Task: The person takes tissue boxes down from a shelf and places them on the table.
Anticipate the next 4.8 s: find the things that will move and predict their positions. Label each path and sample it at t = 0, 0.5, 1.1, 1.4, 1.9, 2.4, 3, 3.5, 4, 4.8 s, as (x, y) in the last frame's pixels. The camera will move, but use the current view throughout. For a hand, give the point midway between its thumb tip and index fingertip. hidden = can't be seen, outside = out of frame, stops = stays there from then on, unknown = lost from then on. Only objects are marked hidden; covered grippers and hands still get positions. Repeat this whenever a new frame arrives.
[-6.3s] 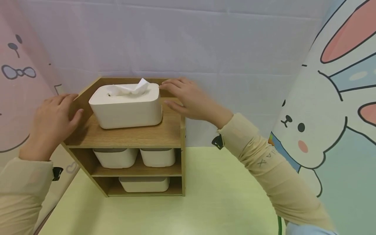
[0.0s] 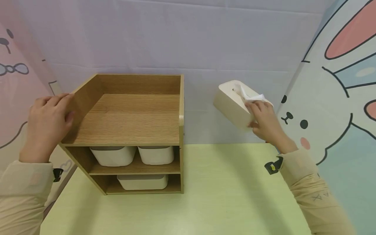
white tissue box: (242, 106) (252, 127) (259, 145) (264, 152) (269, 158) (268, 160) stops
right hand: (247, 114) (255, 137) (260, 153) (263, 159) (268, 165) (266, 168) (265, 169) (268, 164) (255, 157) (226, 157)

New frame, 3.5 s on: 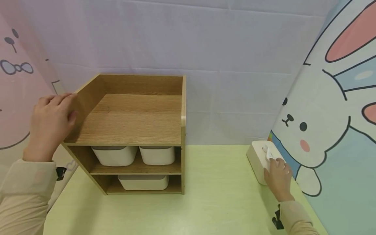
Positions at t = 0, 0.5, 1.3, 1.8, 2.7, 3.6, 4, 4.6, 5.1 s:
right hand: (268, 165) (256, 158) (226, 158) (208, 163) (179, 178) (154, 164) (152, 156) (154, 152) (153, 152)

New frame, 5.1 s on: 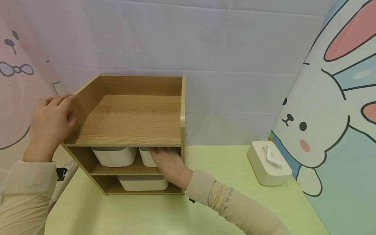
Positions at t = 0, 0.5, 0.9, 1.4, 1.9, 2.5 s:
right hand: (153, 153) (151, 156) (147, 158) (148, 156) (150, 159) (147, 167)

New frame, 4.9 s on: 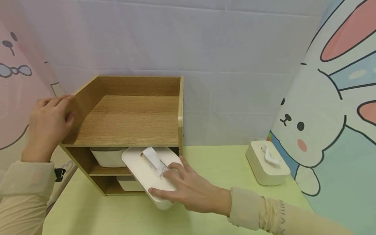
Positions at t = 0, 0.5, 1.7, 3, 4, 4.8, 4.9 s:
white tissue box: (154, 175) (162, 181) (193, 200) (221, 176) (234, 165) (236, 160) (237, 159)
right hand: (165, 189) (176, 198) (211, 227) (226, 195) (230, 178) (232, 172) (232, 171)

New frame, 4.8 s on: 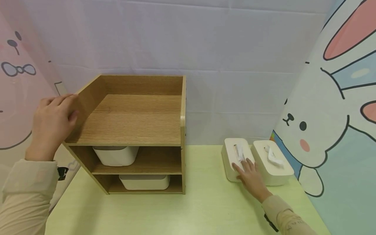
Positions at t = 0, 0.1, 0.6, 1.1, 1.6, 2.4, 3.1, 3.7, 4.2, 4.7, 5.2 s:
right hand: (234, 171) (234, 170) (235, 168) (234, 166) (217, 168) (186, 191) (159, 189) (138, 168) (124, 157) (118, 153) (118, 151)

